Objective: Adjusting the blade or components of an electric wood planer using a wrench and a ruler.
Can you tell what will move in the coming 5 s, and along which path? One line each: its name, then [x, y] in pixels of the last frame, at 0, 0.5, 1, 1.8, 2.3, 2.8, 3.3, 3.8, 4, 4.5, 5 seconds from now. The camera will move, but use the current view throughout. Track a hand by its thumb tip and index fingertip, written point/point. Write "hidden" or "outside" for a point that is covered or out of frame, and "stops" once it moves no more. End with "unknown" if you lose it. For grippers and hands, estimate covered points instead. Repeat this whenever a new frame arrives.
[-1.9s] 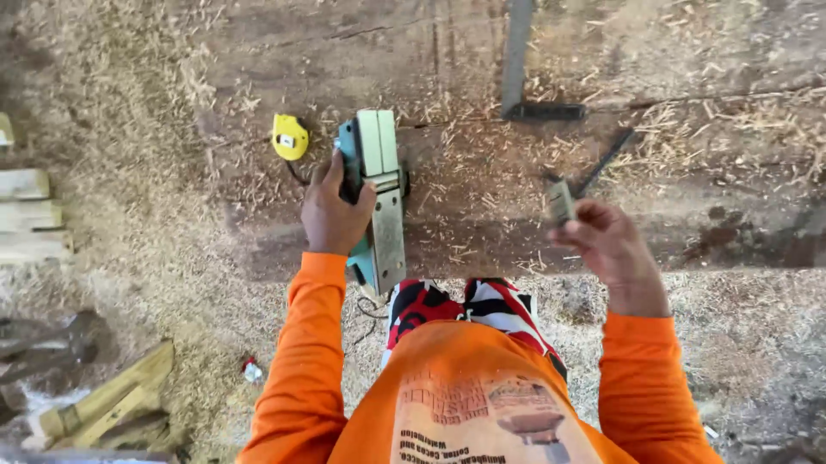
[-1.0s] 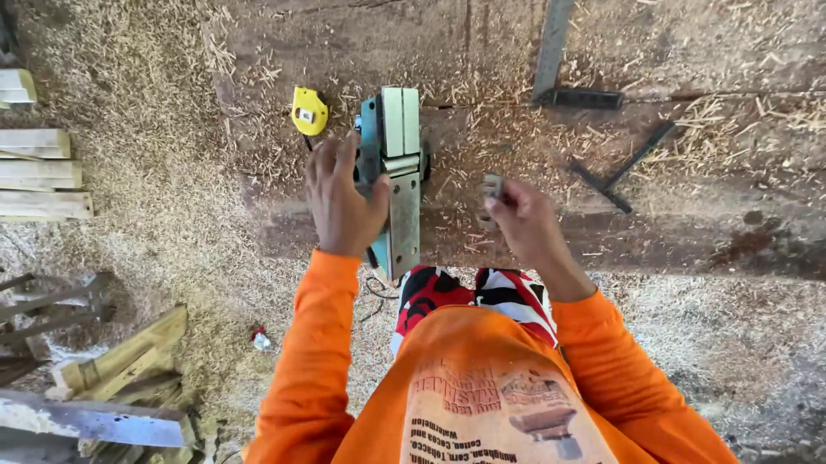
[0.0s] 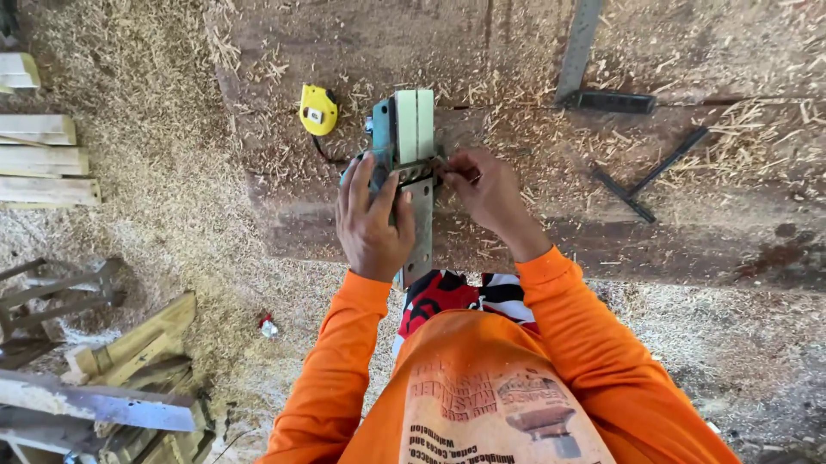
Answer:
black T-handle wrench: [659, 166] [659, 166] [659, 166] [659, 166] [659, 166] [659, 166] [659, 166] [659, 166] [639, 179] [657, 173] [490, 157]
left hand: [404, 195]/[396, 173] [409, 201]/[394, 182] [410, 197]/[391, 182] [405, 179]/[402, 171] [399, 182]/[394, 176] [399, 184]/[395, 179] [397, 181]/[393, 176] [389, 185]/[381, 175] [392, 182]/[372, 133] [395, 173]/[360, 127] [395, 173]/[361, 126]
right hand: [448, 176]/[452, 164] [445, 167]/[440, 161] [429, 172]/[424, 165] [421, 179]/[419, 164] [430, 174]/[432, 172] [427, 177]/[430, 175] [424, 174]/[428, 175] [573, 154]/[571, 150] [654, 182]/[629, 175] [657, 159]/[663, 160] [479, 158]/[484, 151]

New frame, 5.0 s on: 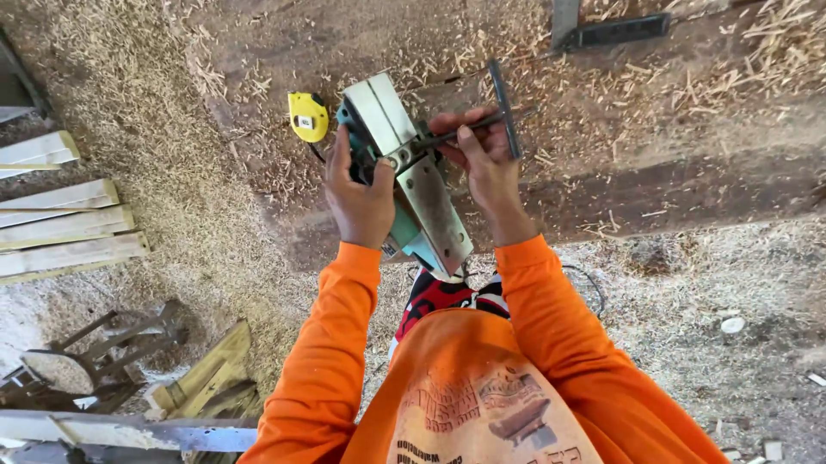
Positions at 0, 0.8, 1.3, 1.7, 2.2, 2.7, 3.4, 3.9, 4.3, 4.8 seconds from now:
black T-handle wrench: [475, 125] [469, 126] [457, 139] [459, 144] [569, 96] [483, 130] [448, 141] [434, 140] [485, 114] [470, 120]
left hand: [381, 162]/[340, 124] [389, 164]/[349, 122] [386, 164]/[348, 123] [387, 165]/[350, 126] [389, 159]/[351, 119] [397, 160]/[354, 116] stops
right hand: [464, 128]/[467, 121] [446, 135]/[443, 121] [423, 149]/[432, 141] [431, 143]/[423, 127] [539, 94]/[547, 103] [456, 147]/[453, 134] [431, 153]/[427, 139] [420, 155]/[427, 144] [470, 130]/[457, 124] [463, 126]/[457, 109]

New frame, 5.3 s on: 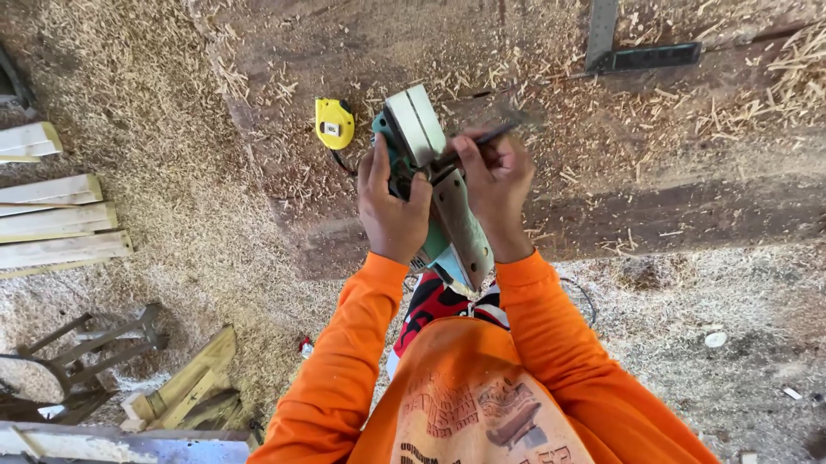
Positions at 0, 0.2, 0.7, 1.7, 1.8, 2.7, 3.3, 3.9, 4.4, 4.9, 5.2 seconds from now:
black T-handle wrench: [480, 140] [490, 149] [494, 146] [487, 128] [482, 140] [475, 137] [474, 129] [493, 129] [538, 167] stops
steel try square ruler: [601, 35] [601, 35] [601, 35] [601, 35] [601, 35] [601, 35] [601, 35] [601, 35] outside outside outside
right hand: [464, 145]/[465, 135] [472, 150]/[478, 122] [456, 142]/[471, 140] [462, 150]/[464, 119] [458, 153]/[467, 142] [454, 143]/[459, 134] [456, 136]/[452, 115] [476, 127]/[466, 122] [614, 69]/[644, 40] [601, 79]/[628, 36] [616, 76]/[653, 12]

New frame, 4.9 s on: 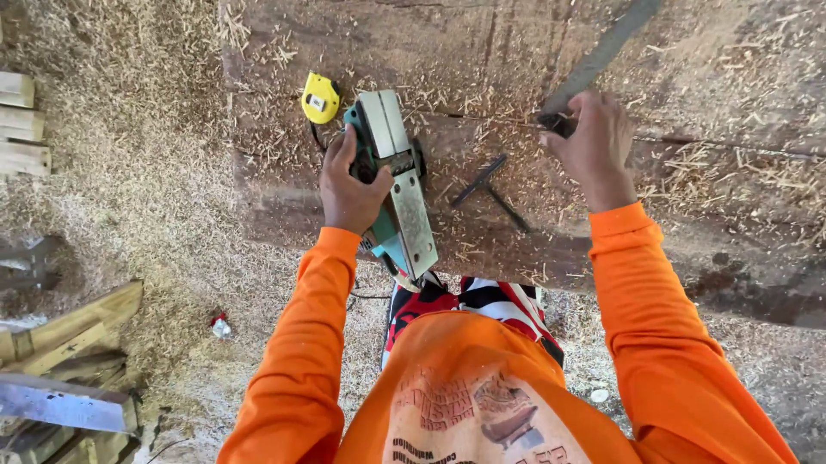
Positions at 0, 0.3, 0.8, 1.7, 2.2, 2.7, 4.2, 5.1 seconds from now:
teal electric planer: [392, 186] [392, 182] [394, 176] [396, 169] [396, 172] [395, 172] [390, 173] [380, 173]
steel try square ruler: [599, 58] [619, 47] [581, 80] [526, 89] [560, 89] [560, 90] [427, 105] [405, 162]
right hand: [546, 136]/[572, 111] [561, 135]/[595, 98] [474, 150]/[469, 154] [441, 140]/[439, 138] [439, 141]/[443, 147] [435, 146]/[439, 153] [450, 208]/[462, 133] [443, 238]/[440, 179]

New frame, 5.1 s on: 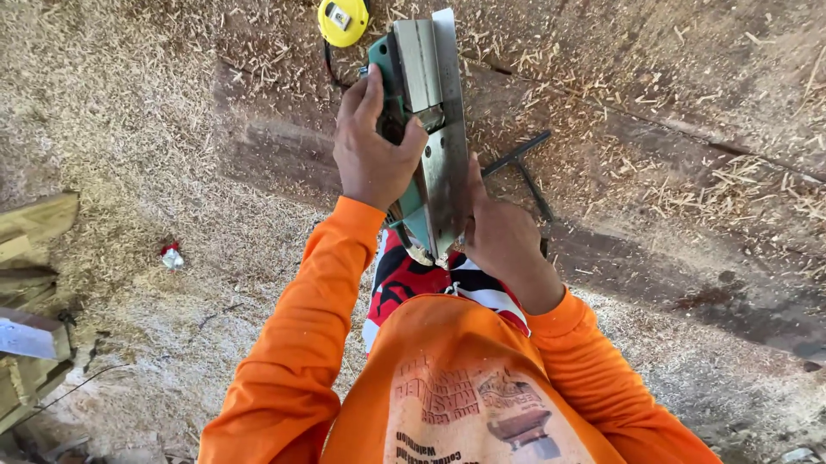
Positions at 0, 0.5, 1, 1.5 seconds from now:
steel try square ruler: [450, 129] [434, 142] [434, 144] [575, 68]
right hand: [470, 224]/[481, 154] [459, 250]/[470, 174] [459, 258]/[473, 178] [474, 116]/[484, 107]

